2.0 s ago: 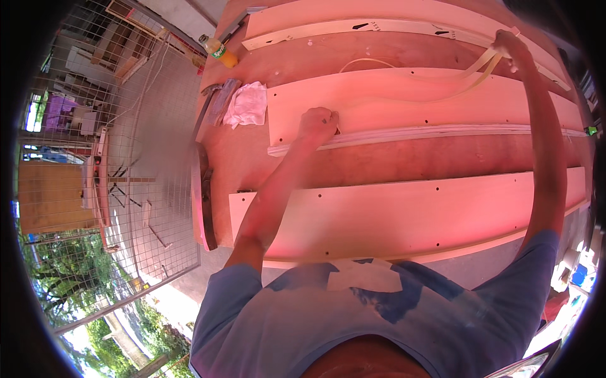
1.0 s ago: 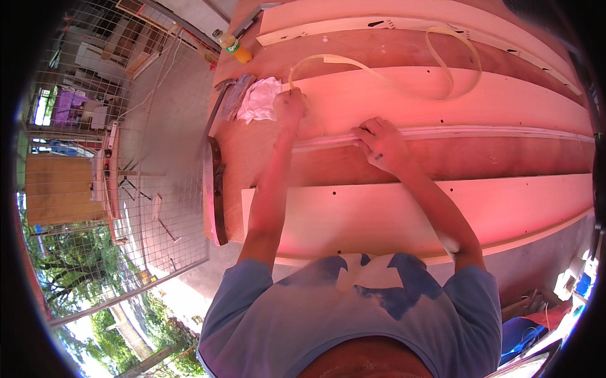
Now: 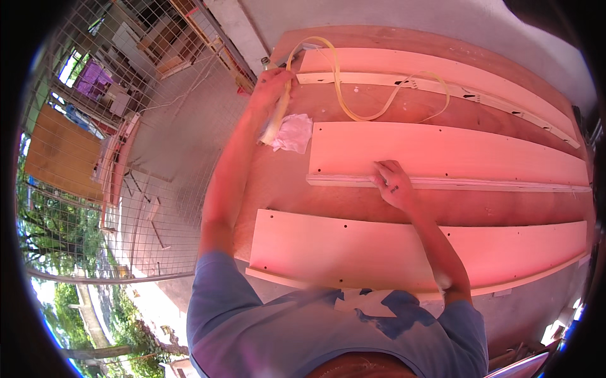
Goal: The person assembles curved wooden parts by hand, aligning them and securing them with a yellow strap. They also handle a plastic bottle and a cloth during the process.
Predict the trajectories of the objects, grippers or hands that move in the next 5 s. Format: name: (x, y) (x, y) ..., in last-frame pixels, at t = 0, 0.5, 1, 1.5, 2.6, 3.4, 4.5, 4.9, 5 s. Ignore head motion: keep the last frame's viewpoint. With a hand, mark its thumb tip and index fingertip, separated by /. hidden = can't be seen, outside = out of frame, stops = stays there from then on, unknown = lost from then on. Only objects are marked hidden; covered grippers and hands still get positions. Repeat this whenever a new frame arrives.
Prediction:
long yellow edge-banding strip: (358, 118) (356, 120) (335, 140) (381, 139) (452, 113) (451, 193) (512, 208) (504, 201) (507, 206)
left hand: (292, 71)/(294, 76) (329, 118)/(333, 122) (298, 107)/(320, 111) (381, 119)/(396, 118) (305, 147)/(312, 162) (392, 173)/(389, 170) (388, 128)/(381, 108) (393, 130)/(387, 117) (385, 127)/(379, 117)
right hand: (373, 177)/(374, 160) (352, 178)/(351, 148) (452, 285)/(436, 261) (521, 270)/(519, 248) (520, 106)/(526, 88) (497, 170)/(496, 138) (448, 222)/(457, 210) (458, 201)/(459, 203) (469, 215)/(472, 216)

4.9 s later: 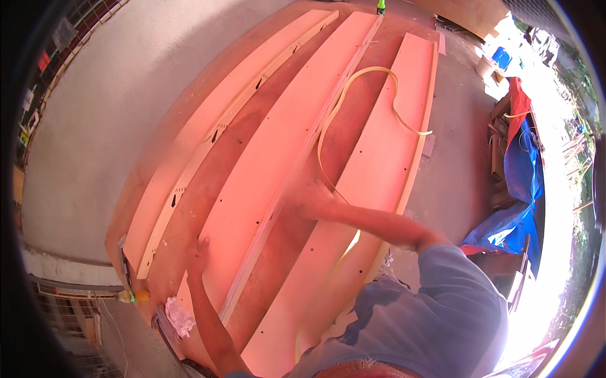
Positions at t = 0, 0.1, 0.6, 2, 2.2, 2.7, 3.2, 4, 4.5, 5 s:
long yellow edge-banding strip: (320, 156) (325, 156) (418, 164) (359, 255) stops
long wooden panel with raised edge: (273, 151) (273, 151) (273, 151) (268, 178) (259, 170) (275, 179) (267, 182) (260, 183) (290, 210) (306, 220)
left hand: (207, 238)/(197, 233) (202, 243)/(194, 239) (173, 274)/(175, 282) (200, 223)/(202, 231) (201, 223)/(204, 229) (204, 229)/(209, 237) (194, 233)/(198, 240) (209, 274)/(190, 290) (232, 292)/(208, 303) (163, 319)/(157, 315)
right hand: (296, 208)/(301, 205) (316, 199)/(321, 193) (405, 187)/(408, 185) (234, 221)/(234, 208) (207, 203)/(206, 193) (205, 215)/(217, 204) (216, 234)/(200, 215) (232, 241)/(210, 220) (253, 252)/(231, 240) (267, 257)/(242, 254)

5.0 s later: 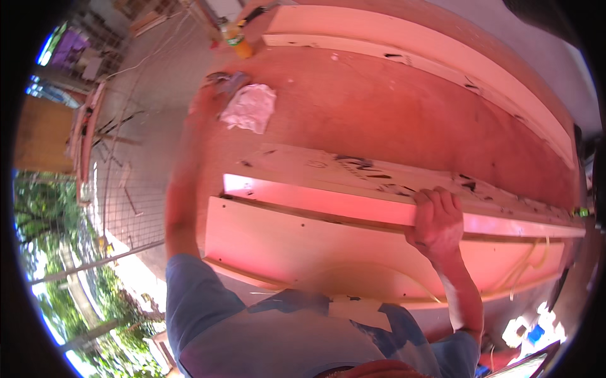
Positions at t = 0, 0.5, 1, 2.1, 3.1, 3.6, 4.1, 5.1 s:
long wooden panel with raised edge: (402, 197) (443, 207) (447, 200) (438, 199) (427, 188) (418, 186) (406, 189) (396, 184)
gray-purple sanding block: (230, 85) (242, 43) (413, 152) (418, 153) (396, 114) (339, 87) stops
left hand: (233, 89)/(232, 78) (239, 68)/(238, 46) (395, 156)/(401, 148) (391, 140)/(416, 144) (385, 122)/(390, 111) (278, 85)/(269, 80) (269, 117)/(257, 92) (269, 105)/(256, 101)
right hand: (416, 217)/(419, 195) (413, 223)/(414, 199) (413, 216)/(415, 194) (414, 209)/(419, 191) (409, 196)/(424, 182) (404, 191)/(425, 176) (408, 195)/(425, 177) (406, 194)/(429, 181)

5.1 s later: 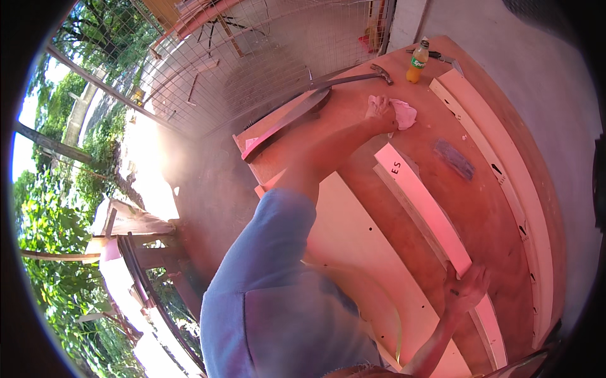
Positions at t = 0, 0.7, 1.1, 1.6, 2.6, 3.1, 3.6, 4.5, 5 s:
long wooden panel with raised edge: (450, 250) (459, 258) (461, 270) (469, 291) (477, 272) (473, 271) (467, 257) stops
crumpled white cloth: (398, 113) (454, 198) (451, 236) (471, 250) (441, 264) stops
left hand: (395, 126)/(387, 114) (453, 197)/(461, 201) (458, 243)/(462, 248) (465, 247)/(472, 245) (488, 224)/(478, 216) (452, 173)/(441, 159) (432, 153)/(424, 138) (424, 146)/(419, 137) (421, 143)/(420, 117)
right hand: (450, 262)/(471, 263) (453, 261)/(470, 260) (452, 268)/(467, 261) (443, 280)/(457, 266) (460, 245)/(479, 240) (472, 242)/(498, 227) (348, 277)/(354, 264) (415, 247)/(420, 236) (376, 270)/(374, 251)

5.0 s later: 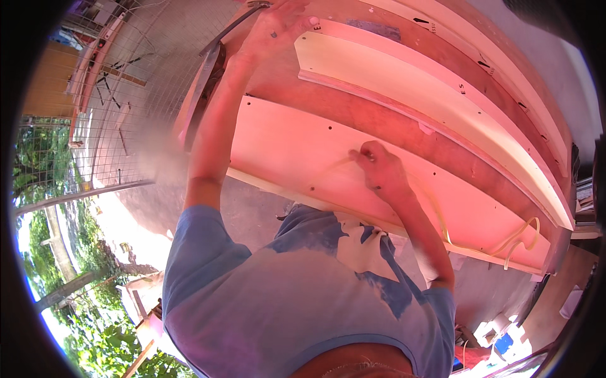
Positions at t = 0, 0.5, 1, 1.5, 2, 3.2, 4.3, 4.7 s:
long yellow edge-banding strip: (443, 230) (462, 208) (373, 124) (443, 203) (385, 138) (518, 230) (501, 208) (508, 219)
left hand: (319, 23)/(306, 6) (317, 118)/(327, 109) (322, 92)/(319, 78) (349, 110)/(347, 98) (331, 89)/(337, 86) (255, 54)/(244, 42) (255, 30)/(247, 36) (280, 40)/(273, 39)
right hand: (366, 167)/(350, 150) (426, 146)/(418, 125) (394, 150)/(387, 144) (360, 114)/(358, 108) (384, 123)/(377, 140) (460, 163)/(457, 158) (507, 268)/(507, 269) (513, 294)/(513, 289)

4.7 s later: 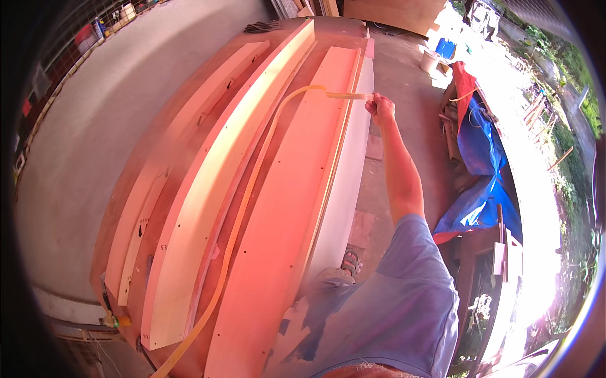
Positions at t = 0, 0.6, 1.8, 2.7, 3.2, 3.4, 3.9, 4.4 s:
long yellow edge-banding strip: (246, 198) (226, 234) (212, 240) (247, 217) (250, 217) (252, 220) (246, 223) (236, 224)
left hand: (153, 368)/(154, 369) (219, 304)/(205, 285) (245, 266)/(241, 265) (294, 269)/(298, 264) (294, 276)/(300, 272) (293, 277)/(297, 273) (285, 281)/(288, 278) (262, 277)/(251, 262)
right hand: (375, 92)/(371, 93) (289, 126)/(276, 132) (265, 265)/(259, 257) (310, 267)/(307, 266) (310, 272)/(309, 275) (304, 275)/(302, 273) (298, 270)/(293, 272) (275, 274)/(264, 271)

